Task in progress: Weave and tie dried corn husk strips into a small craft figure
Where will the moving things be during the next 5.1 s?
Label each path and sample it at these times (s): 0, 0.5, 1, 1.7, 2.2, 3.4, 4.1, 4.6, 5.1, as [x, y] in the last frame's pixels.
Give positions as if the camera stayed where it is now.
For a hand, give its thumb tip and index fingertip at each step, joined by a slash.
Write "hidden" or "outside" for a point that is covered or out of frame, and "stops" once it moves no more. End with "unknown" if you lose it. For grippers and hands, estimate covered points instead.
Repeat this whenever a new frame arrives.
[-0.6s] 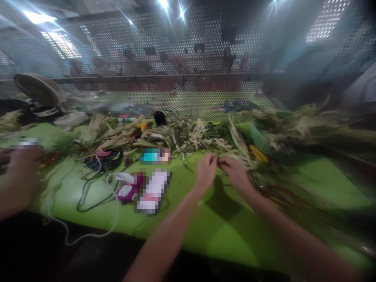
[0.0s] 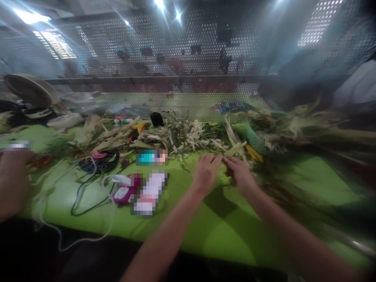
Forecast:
bundle of dried corn husk strips: [230, 154] [233, 150] [232, 151] [219, 164] [219, 167] stops
left hand: [218, 164]/[222, 157] [218, 160]/[218, 161] [219, 161]/[216, 165] [217, 158]/[216, 164] [220, 172]/[219, 171] [218, 169]/[215, 165] [216, 168]/[218, 164] stops
right hand: [222, 158]/[225, 164] [226, 157]/[226, 161] [223, 162]/[222, 163] [221, 168]/[222, 169] stops

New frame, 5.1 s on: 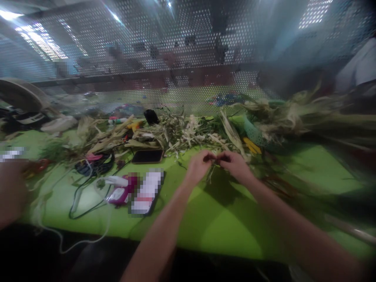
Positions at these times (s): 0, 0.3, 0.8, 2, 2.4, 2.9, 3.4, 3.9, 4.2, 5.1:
left hand: [211, 161]/[215, 159] [212, 160]/[215, 159] [210, 160]/[213, 158] [210, 154]/[207, 157] [209, 154]/[206, 157] [216, 161]/[213, 160] [213, 161]/[212, 161] [213, 160]/[212, 160] [213, 164]/[213, 163] [214, 160]/[212, 160]
right hand: [217, 162]/[217, 160] [218, 160]/[216, 157] [220, 160]/[219, 159] [218, 159]/[218, 160] [218, 160]/[219, 162] [216, 159]/[220, 163] [226, 150]/[227, 150] [222, 164]/[216, 162] [219, 161]/[217, 161] [216, 163]/[215, 160]

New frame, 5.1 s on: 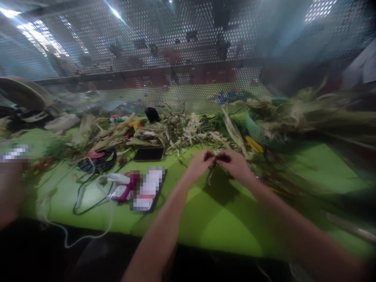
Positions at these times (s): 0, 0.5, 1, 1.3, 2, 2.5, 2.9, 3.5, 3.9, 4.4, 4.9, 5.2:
bundle of dried corn husk strips: [213, 164] [214, 165] [214, 165] [213, 163] [215, 162] [211, 158] [209, 158] [208, 161] [218, 162] [222, 162] [218, 156] [218, 151]
left hand: [215, 158]/[213, 158] [215, 161]/[213, 157] [213, 161]/[217, 158] [214, 159]/[215, 159] [215, 158]/[218, 156] [213, 153]/[211, 153] [210, 152]/[208, 152] [214, 151]/[210, 153] [216, 154]/[214, 157] [224, 162]/[221, 163] [228, 164]/[224, 162] [227, 160]/[222, 162]
right hand: [217, 161]/[216, 159] [219, 160]/[219, 162] [220, 160]/[220, 161] [220, 158]/[220, 159] [218, 157]/[220, 159] [220, 157]/[220, 158] [219, 157]/[224, 161] [222, 153]/[228, 157] [228, 150]/[235, 154] [227, 154]/[231, 158] [237, 151]/[242, 155] [246, 157]/[250, 160]

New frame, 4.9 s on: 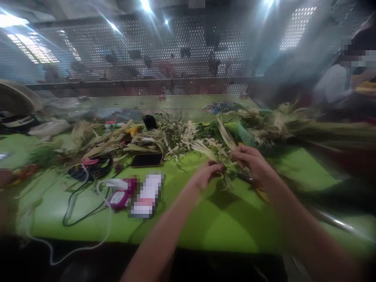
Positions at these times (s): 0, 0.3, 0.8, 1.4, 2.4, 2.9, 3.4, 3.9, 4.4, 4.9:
bundle of dried corn husk strips: [216, 159] [216, 155] [211, 151] [201, 146] [204, 147] [202, 145] [215, 144] [215, 142] [197, 140] [210, 143]
yellow-handled scissors: [256, 185] [256, 185] [258, 190] [261, 195] [254, 189] [251, 186] [278, 194] hidden hidden hidden
left hand: [225, 166]/[222, 165] [225, 163]/[220, 165] [220, 160]/[214, 162] [213, 155]/[207, 157] [217, 157]/[211, 159] [211, 153]/[206, 156] [214, 155]/[211, 157] [216, 157]/[212, 158] [202, 149]/[200, 151] [209, 152]/[206, 155]
right hand: [233, 154]/[238, 158] [241, 160]/[244, 163] unknown

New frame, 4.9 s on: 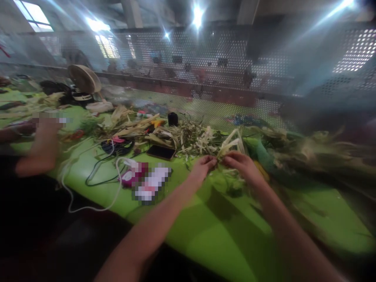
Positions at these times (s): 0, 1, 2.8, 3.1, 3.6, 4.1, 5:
bundle of dried corn husk strips: [223, 152] [227, 153] [229, 157] [226, 153] [223, 153] [219, 155] [222, 159]
right hand: [224, 160]/[223, 162] [235, 150]/[239, 151] [217, 164]/[215, 161] [233, 151]/[236, 155] [231, 156]/[234, 160] [223, 163]/[228, 167] [226, 157]/[226, 157]

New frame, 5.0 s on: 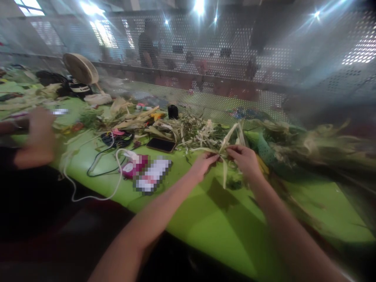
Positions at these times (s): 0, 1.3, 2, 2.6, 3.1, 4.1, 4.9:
bundle of dried corn husk strips: [223, 152] [222, 152] [219, 151] [211, 145] [216, 148] [221, 151] [207, 147]
left hand: [222, 157]/[221, 159] [222, 157]/[221, 158] [223, 155]/[220, 157] [216, 150]/[214, 150] [219, 153]/[216, 155] [224, 160]/[222, 158] [215, 153]/[211, 149]
right hand: [226, 150]/[227, 150] [227, 150]/[225, 148] [227, 147]/[229, 152] [214, 157]/[219, 164] [222, 152]/[222, 153] [226, 150]/[226, 149] [214, 155]/[220, 160]

